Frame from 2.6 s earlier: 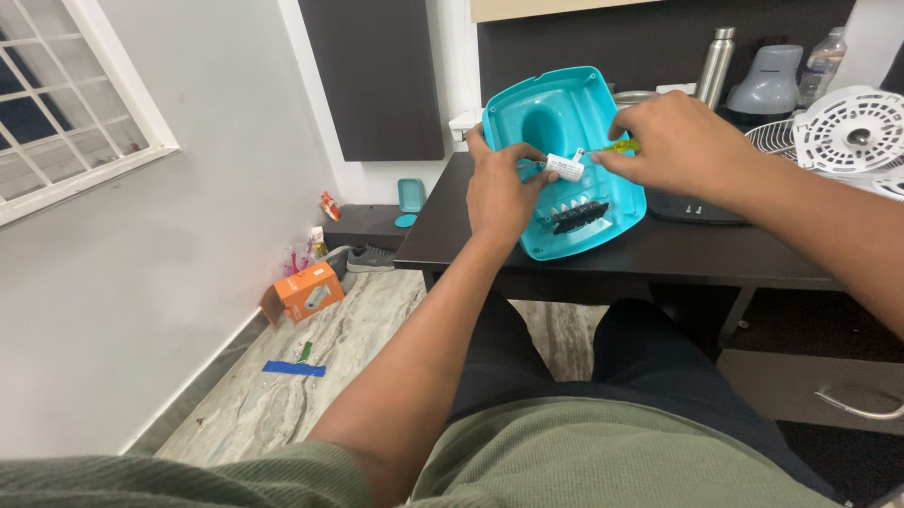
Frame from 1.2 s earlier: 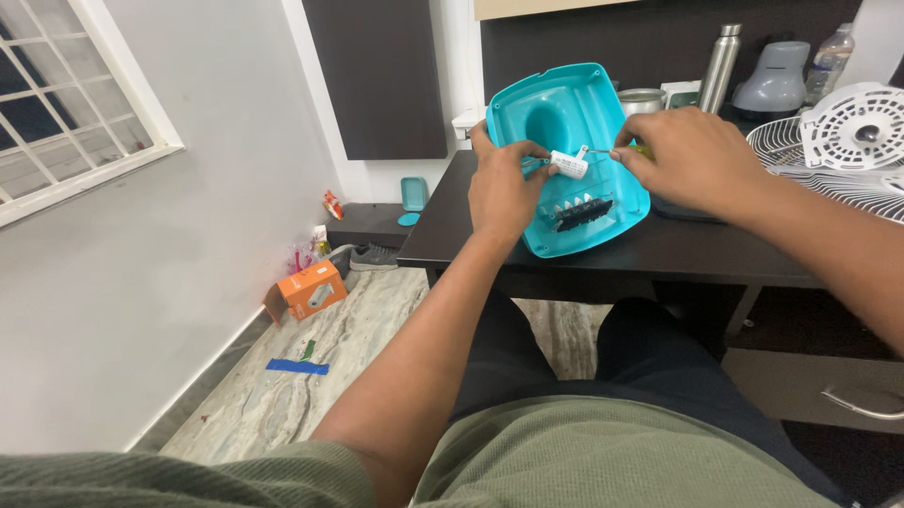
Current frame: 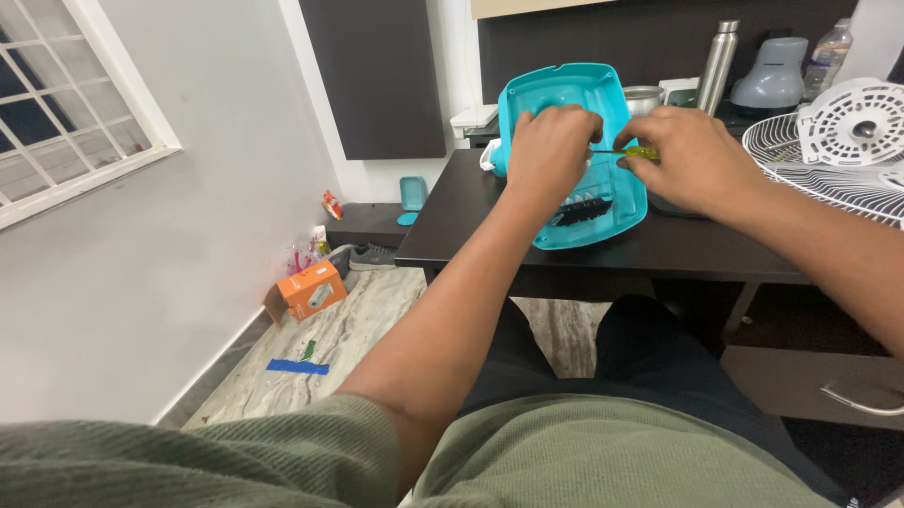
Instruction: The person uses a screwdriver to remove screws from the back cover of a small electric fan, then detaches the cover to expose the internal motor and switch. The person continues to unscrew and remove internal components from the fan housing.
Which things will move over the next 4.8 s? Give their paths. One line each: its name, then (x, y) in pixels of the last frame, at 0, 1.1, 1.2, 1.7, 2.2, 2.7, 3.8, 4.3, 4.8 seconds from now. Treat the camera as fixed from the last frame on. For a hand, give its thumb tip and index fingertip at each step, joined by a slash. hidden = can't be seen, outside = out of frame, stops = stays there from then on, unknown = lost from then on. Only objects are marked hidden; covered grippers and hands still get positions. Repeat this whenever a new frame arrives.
yellow-handled screwdriver: (631, 151) (632, 151) (630, 147) (599, 131) (616, 145) (618, 159) (712, 152) (701, 181) (685, 131)
left hand: (583, 149)/(593, 141) (579, 149)/(581, 141) (577, 150)/(580, 141) (579, 149)/(581, 140) (586, 156)/(584, 157) (594, 167)/(593, 162) (570, 154)/(568, 123) (522, 148)/(503, 119) (536, 159)/(506, 142)
right hand: (624, 166)/(624, 148) (634, 160)/(642, 146) (628, 152)/(636, 146) (585, 147)/(578, 140) (601, 164)/(592, 159) (603, 176)/(600, 174) (701, 177)/(710, 170) (697, 199)/(700, 195) (658, 151)/(662, 145)

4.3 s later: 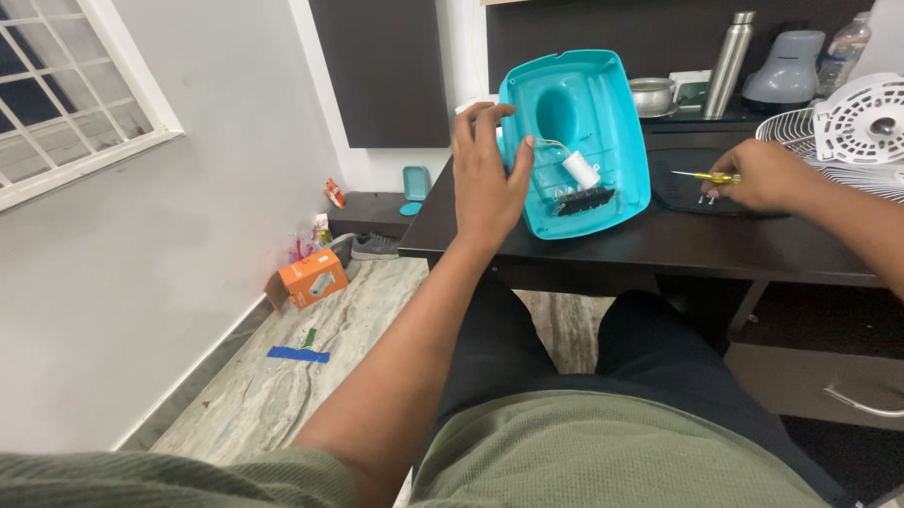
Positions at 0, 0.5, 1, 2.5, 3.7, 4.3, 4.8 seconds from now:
yellow-handled screwdriver: (710, 176) (696, 125) (588, 204) (605, 191) (707, 106) (703, 116) (630, 219)
white cylindrical capacitor with wires: (581, 169) (581, 169) (586, 174) (604, 170) (691, 115) (697, 175) (697, 175)
left hand: (528, 140)/(509, 110) (542, 151)/(511, 134) (538, 155)/(550, 167) (548, 169)/(544, 168) (543, 169)/(542, 168) (514, 155)/(482, 135) (555, 138)/(570, 120)
right hand: (705, 195)/(709, 191) (668, 145)/(672, 139) (590, 220)/(583, 192) (608, 201)/(605, 172) (704, 131)/(699, 118) (692, 131)/(696, 133) (618, 229)/(608, 193)

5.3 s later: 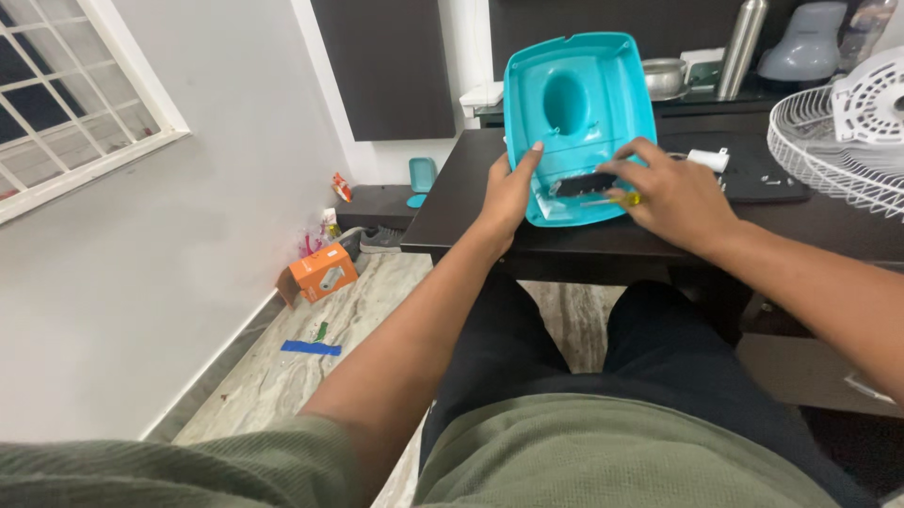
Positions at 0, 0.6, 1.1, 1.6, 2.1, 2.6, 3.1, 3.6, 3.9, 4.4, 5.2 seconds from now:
yellow-handled screwdriver: (620, 200) (621, 190) (634, 181) (631, 182) (635, 177) (635, 187) (630, 188) (629, 190) (706, 141) (733, 173) (698, 151)
left hand: (537, 147)/(536, 148) (571, 176)/(550, 155) (575, 201)/(540, 148) (577, 195)/(528, 145) (573, 193)/(533, 148) (577, 188)/(534, 147) (575, 198)/(539, 141) (571, 188)/(554, 176) stops
right hand: (610, 202)/(604, 173) (608, 198)/(607, 169) (615, 186)/(623, 165) (615, 189)/(625, 168) (620, 182)/(623, 170) (621, 194)/(612, 170) (604, 196)/(607, 175) (611, 193)/(602, 172) (687, 145)/(671, 142) (704, 194)/(725, 191) (673, 166)/(681, 158)

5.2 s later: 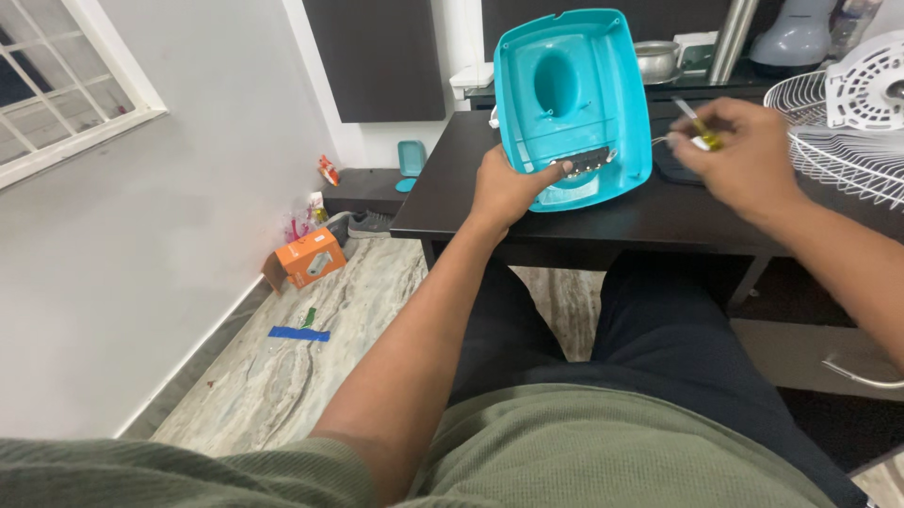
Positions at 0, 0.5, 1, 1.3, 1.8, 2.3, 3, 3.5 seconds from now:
yellow-handled screwdriver: (701, 127) (649, 147) (640, 150) stops
right hand: (674, 143)/(683, 134) (629, 159)/(627, 148) stops

